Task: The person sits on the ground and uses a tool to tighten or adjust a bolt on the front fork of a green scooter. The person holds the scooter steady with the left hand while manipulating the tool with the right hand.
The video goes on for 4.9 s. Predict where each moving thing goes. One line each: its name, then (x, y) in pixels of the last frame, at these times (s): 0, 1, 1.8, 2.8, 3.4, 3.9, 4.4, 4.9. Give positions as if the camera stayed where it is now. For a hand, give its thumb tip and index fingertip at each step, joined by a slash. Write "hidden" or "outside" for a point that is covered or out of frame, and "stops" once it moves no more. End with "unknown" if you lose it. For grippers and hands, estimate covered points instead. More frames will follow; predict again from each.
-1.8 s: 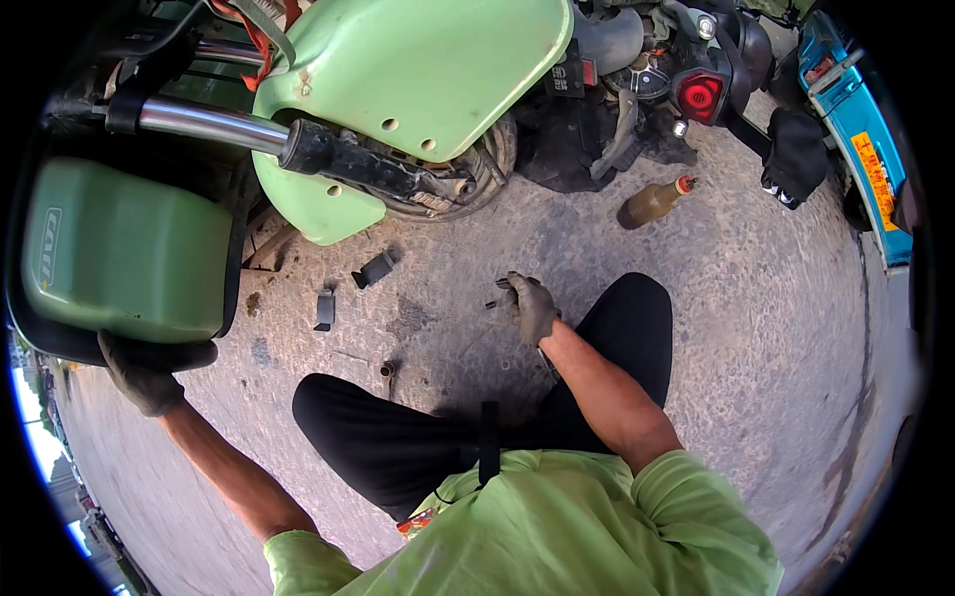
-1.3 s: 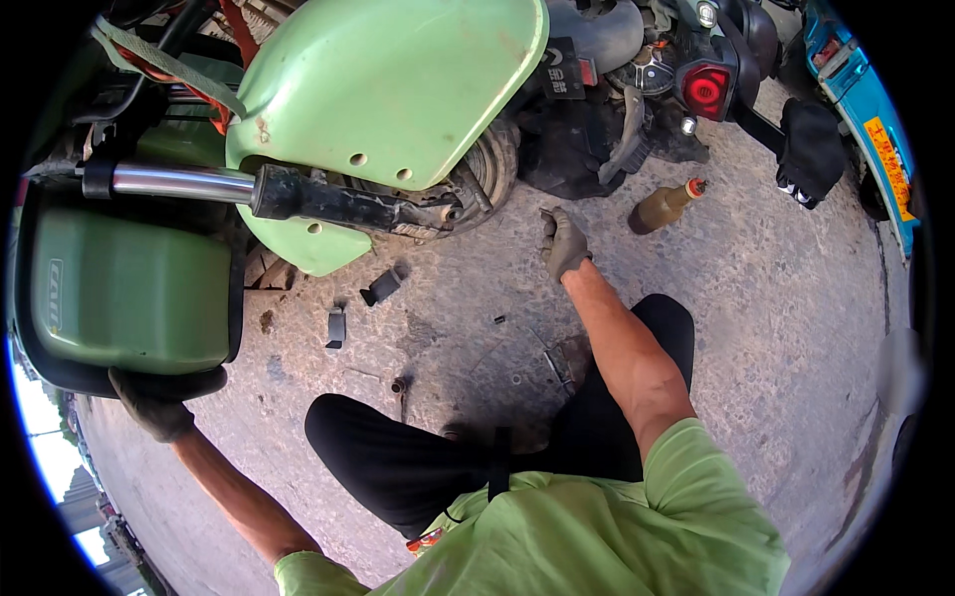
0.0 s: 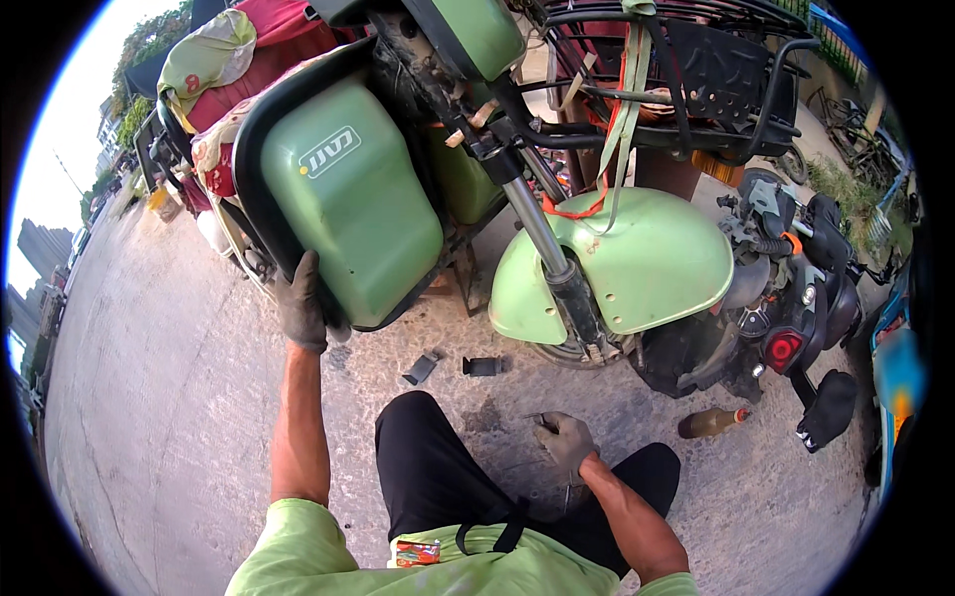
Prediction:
L-shaped metal hex key: (536, 419) (574, 164) (574, 149) (543, 143) (551, 146) (582, 166) (546, 116) (547, 103)
left hand: (307, 255)/(309, 242) (326, 256)/(323, 242) (321, 257)/(320, 242) (319, 257)/(320, 243) (318, 256)/(321, 244) (318, 257)/(319, 242) (327, 255)/(327, 243) (327, 257)/(329, 244)
right hand: (537, 429)/(540, 423) (563, 141)/(547, 153) (571, 136)/(547, 152) (558, 141)/(550, 165) (560, 154)/(547, 164) (587, 166)/(555, 157) (544, 113)/(554, 104) (543, 111)/(555, 112)

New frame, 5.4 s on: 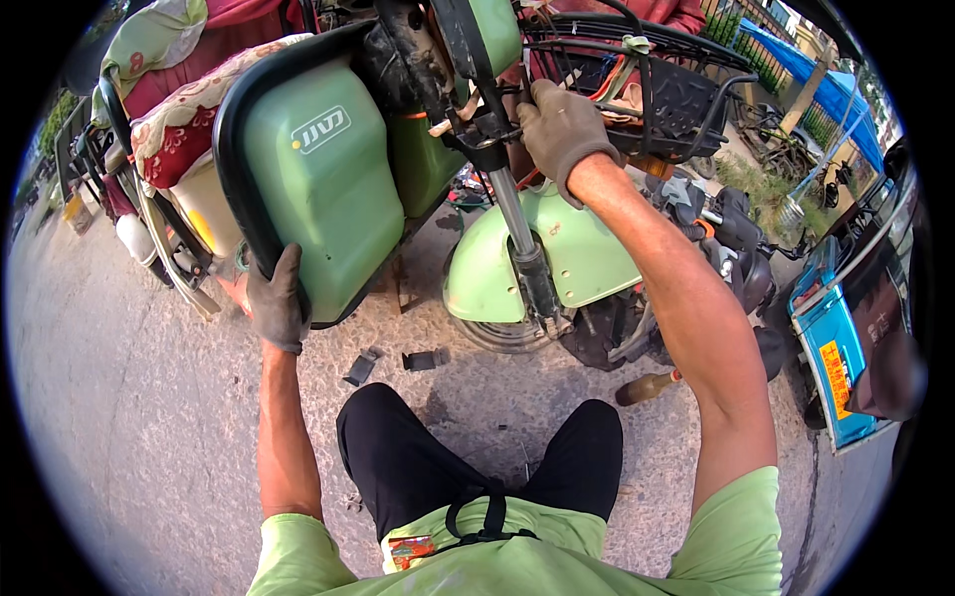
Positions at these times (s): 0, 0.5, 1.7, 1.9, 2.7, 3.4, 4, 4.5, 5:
L-shaped metal hex key: (525, 92) (527, 87) (512, 132) (516, 134) (523, 146) (549, 148) (537, 151) (531, 136) (522, 81)
right hand: (524, 105)/(533, 105) (531, 110)/(543, 107) (525, 104)/(516, 125) (550, 152)/(537, 139) (534, 164)/(535, 160) (540, 167)/(537, 164) (564, 169)/(538, 158) (540, 121)/(544, 116) (523, 94)/(535, 96)

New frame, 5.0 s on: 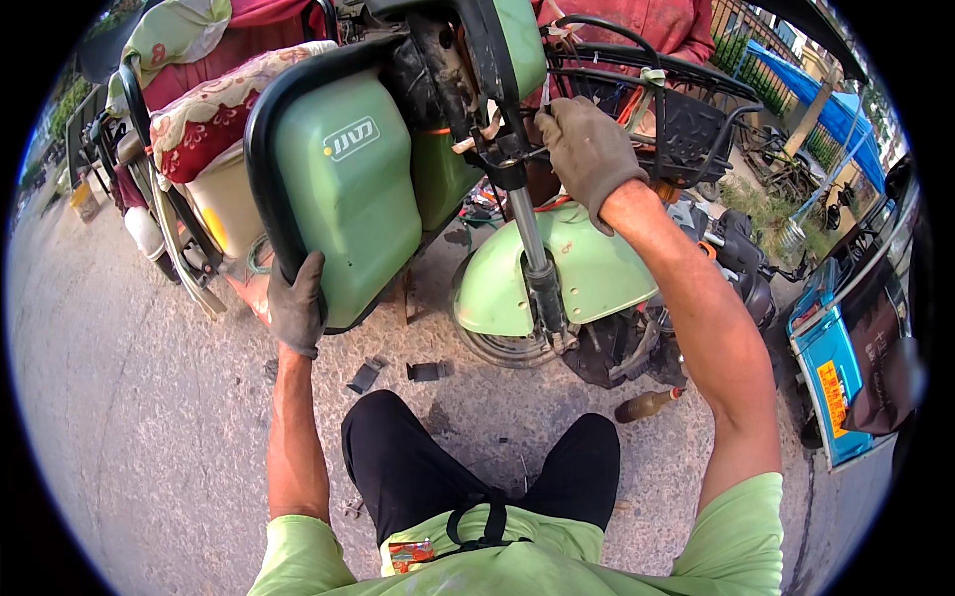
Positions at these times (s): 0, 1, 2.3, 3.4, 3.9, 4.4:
L-shaped metal hex key: (543, 104) (533, 153) (533, 183) (557, 197) (547, 155) (545, 132)
left hand: (313, 253)/(311, 241) (314, 251)/(311, 241) (298, 253)/(290, 237) (353, 68)/(324, 81) (357, 69)/(327, 74) (356, 68)/(327, 74)
right hand: (544, 118)/(554, 119) (556, 149)/(553, 143) (538, 194)/(539, 200) (560, 223)/(561, 217) (571, 158)/(559, 146) (558, 120)/(565, 123)

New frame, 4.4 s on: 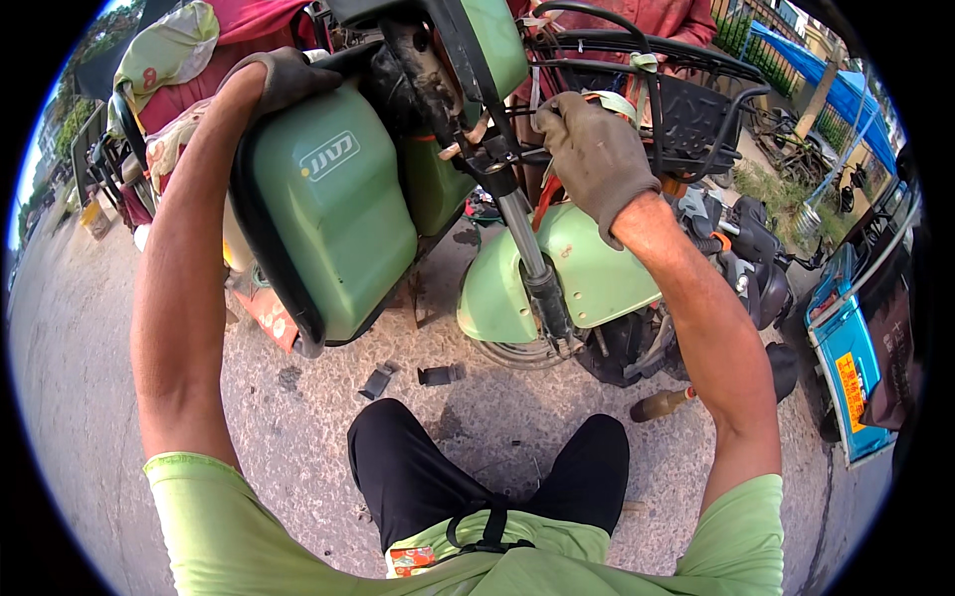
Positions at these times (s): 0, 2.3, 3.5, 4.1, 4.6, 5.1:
L-shaped metal hex key: (536, 131) (541, 185) (537, 149) (532, 132) (522, 109) (523, 104)
right hand: (548, 117)/(557, 120) (545, 197)/(554, 195) (560, 149)/(554, 142) (539, 122)/(551, 132) (524, 118)/(541, 119) (540, 131)/(544, 123)

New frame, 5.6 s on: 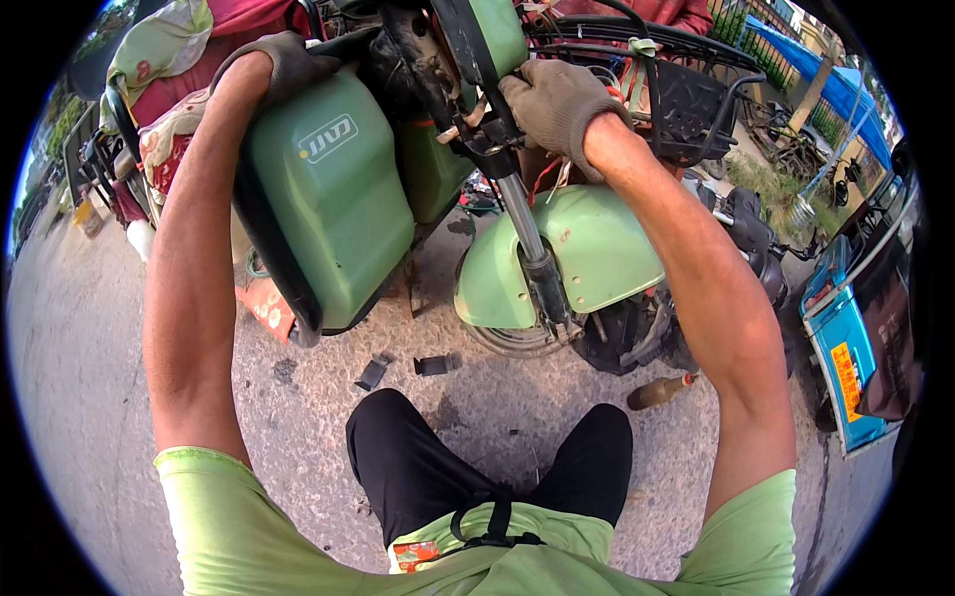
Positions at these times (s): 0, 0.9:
L-shaped metal hex key: (525, 121) (535, 172)
right hand: (511, 83)/(521, 95) (540, 176)/(551, 184)

